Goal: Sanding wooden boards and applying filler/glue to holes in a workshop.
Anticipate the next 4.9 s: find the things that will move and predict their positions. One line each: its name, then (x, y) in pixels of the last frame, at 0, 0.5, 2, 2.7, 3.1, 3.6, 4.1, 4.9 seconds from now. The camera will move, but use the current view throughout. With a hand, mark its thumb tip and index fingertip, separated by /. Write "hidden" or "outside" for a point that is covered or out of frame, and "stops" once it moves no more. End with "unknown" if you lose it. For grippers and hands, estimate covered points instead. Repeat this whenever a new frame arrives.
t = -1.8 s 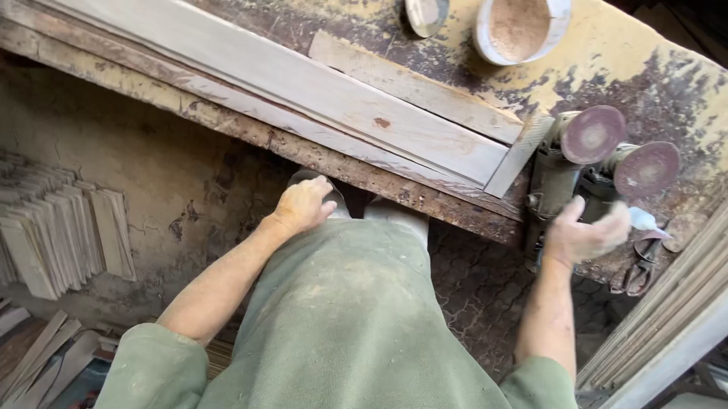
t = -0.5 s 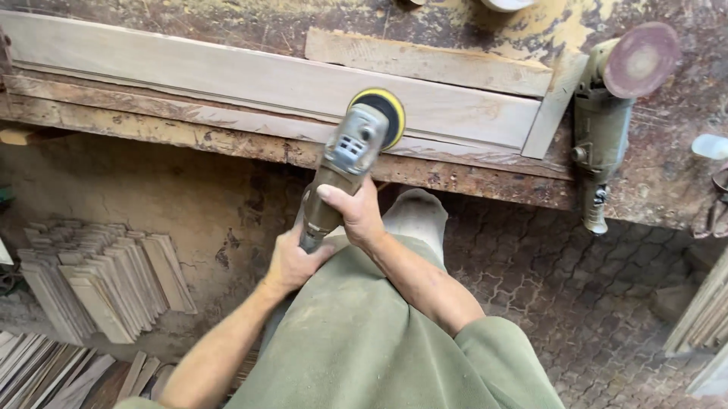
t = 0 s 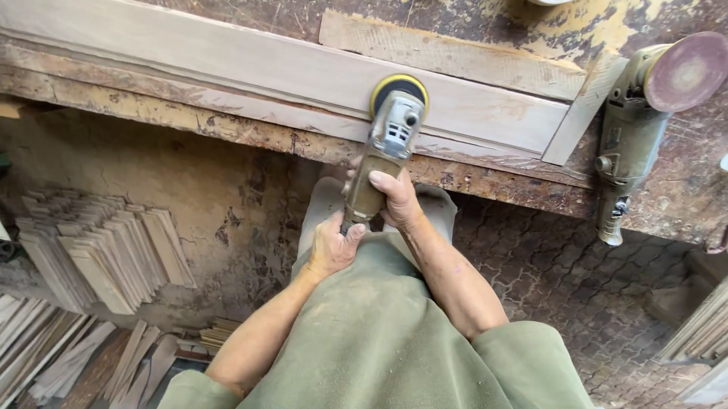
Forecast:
disc sander with yellow cord: (384, 148) (383, 140) outside (385, 160) (720, 211) (693, 213) stops
disc sander with red cord: (635, 136) (635, 136) (635, 136) (635, 136) (635, 136) (635, 136) (511, 174) (255, 153)
left hand: (365, 226)/(352, 217) (367, 220)/(356, 214) (24, 158)/(61, 179) (331, 262)/(338, 234) (458, 261)/(459, 236) (440, 241)/(432, 218) (441, 276)/(443, 230) (279, 236)/(281, 237)
right hand: (372, 178)/(358, 163) (363, 171)/(364, 155) outside/(12, 98) (335, 211)/(347, 162) (654, 211)/outside (603, 171)/(684, 154) (475, 210)/(455, 170) (238, 185)/(249, 155)

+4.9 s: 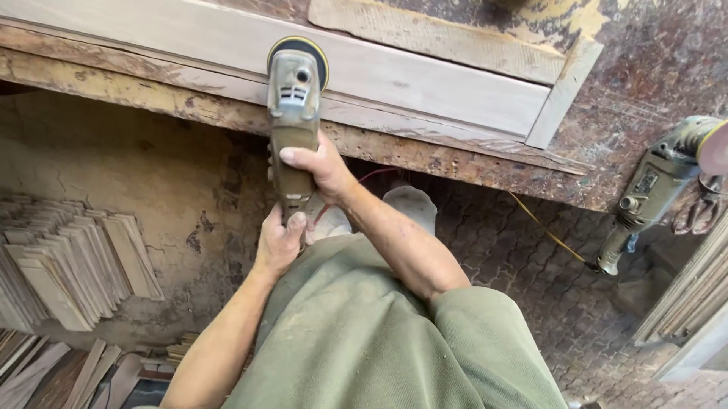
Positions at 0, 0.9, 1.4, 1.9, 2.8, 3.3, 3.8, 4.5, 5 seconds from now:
disc sander with red cord: (295, 125) (406, 114) (478, 134) (511, 162) (420, 109) (27, 20) outside (519, 114) outside
left hand: (306, 211)/(304, 216) (378, 195)/(376, 210) (441, 204)/(429, 211) (464, 221)/(441, 230) (377, 178)/(357, 192) (27, 119)/(69, 147) (6, 131)/(50, 169) (434, 163)/(425, 164) (26, 146)/(61, 171)
right hand: (276, 158)/(281, 132) (383, 141)/(390, 118) (452, 155)/(456, 143) (501, 177)/(495, 162) (401, 126)/(399, 114) outside/(0, 27) outside (502, 115)/(491, 103) outside

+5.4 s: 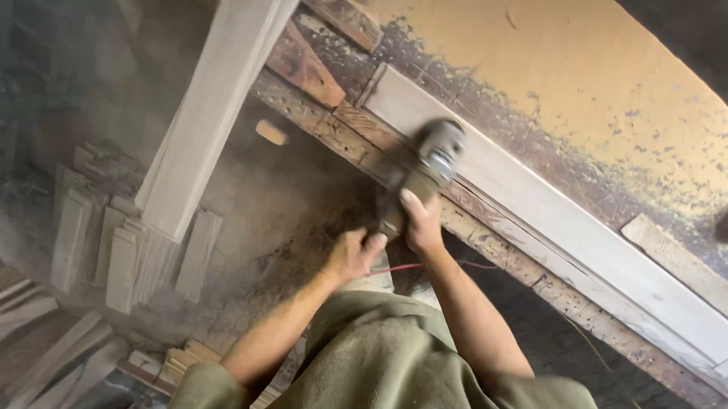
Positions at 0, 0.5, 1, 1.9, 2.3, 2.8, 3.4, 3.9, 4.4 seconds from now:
disc sander with red cord: (423, 176) (400, 168) (661, 347) (397, 186) (445, 219) (668, 396) outside outside hidden
long pale wooden board: (557, 227) (557, 227) (557, 227) (557, 227) (557, 227) (557, 227) (557, 227) (557, 227) (520, 232)
left hand: (384, 239)/(374, 253) (371, 232)/(369, 264) (594, 368)/(562, 354) (367, 244)/(372, 271) (406, 277)/(400, 303) outside/(577, 397) outside (471, 326)/(461, 305) (508, 220)/(509, 195)
right hand: (398, 194)/(402, 182) (373, 188)/(385, 174) (638, 342)/(628, 332) (370, 203)/(378, 188) (417, 240)/(423, 222) (646, 389)/(640, 374) outside outside (619, 378)/(626, 375)

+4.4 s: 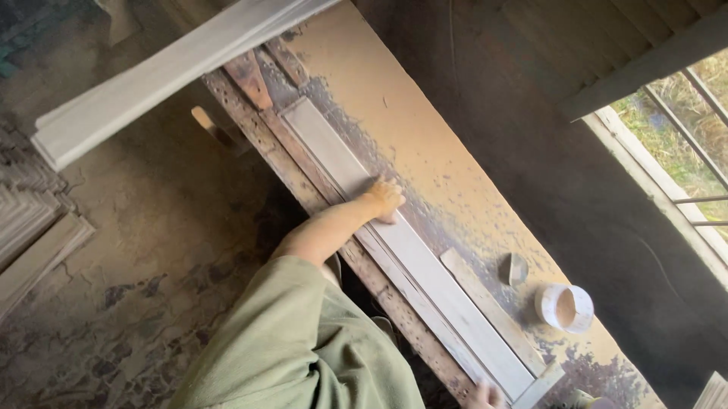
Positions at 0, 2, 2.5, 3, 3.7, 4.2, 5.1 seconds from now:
long pinkish-brown wooden board: hidden hidden outside outside (560, 382) (400, 217) (405, 182)
left hand: (394, 219)/(395, 203) (372, 142)/(367, 118) unknown
right hand: (472, 372)/(478, 373) (403, 391)/(405, 393) outside outside outside (449, 302)/(473, 287) (500, 327)/(525, 339)

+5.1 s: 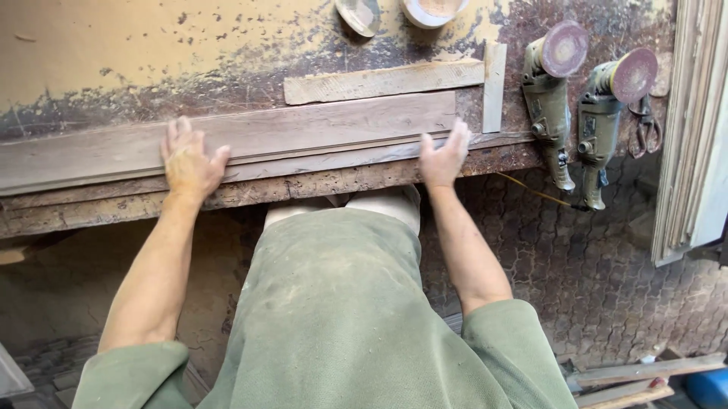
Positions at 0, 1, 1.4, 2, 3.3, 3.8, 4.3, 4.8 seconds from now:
long pinkish-brown wooden board: (216, 139) (184, 143) (202, 145) (259, 171) stops
folded sandpaper disc: (357, 15) (357, 15) (357, 15) (357, 15) (357, 15) (357, 15) (357, 15) (409, 105)
left hand: (226, 150)/(203, 139) (259, 160)/(239, 148) (277, 162)/(256, 145) (285, 160)/(250, 155) (298, 161)/(263, 158) (294, 160)/(259, 155) (361, 76)/(359, 75) (415, 128)/(411, 121)
right hand: (420, 135)/(449, 116) (420, 158)/(432, 139) (421, 159)/(445, 133) (451, 56)/(455, 60) (415, 166)/(448, 133) (402, 169)/(428, 130) (423, 160)/(453, 125) (436, 175)/(429, 159)

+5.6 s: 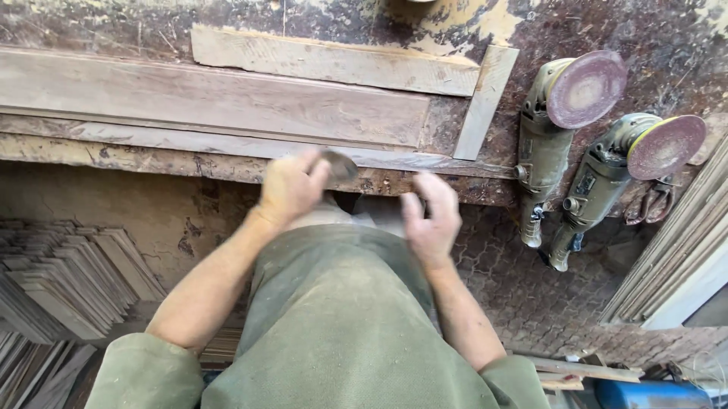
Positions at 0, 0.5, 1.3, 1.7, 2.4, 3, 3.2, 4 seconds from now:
folded sandpaper disc: (336, 166) (267, 104) (194, 96) stops
left hand: (330, 162)/(320, 166) (252, 99)/(241, 105) outside outside outside outside outside outside
right hand: (409, 191)/(418, 174) (404, 184)/(431, 158) (254, 87)/(245, 39) outside outside outside outside outside

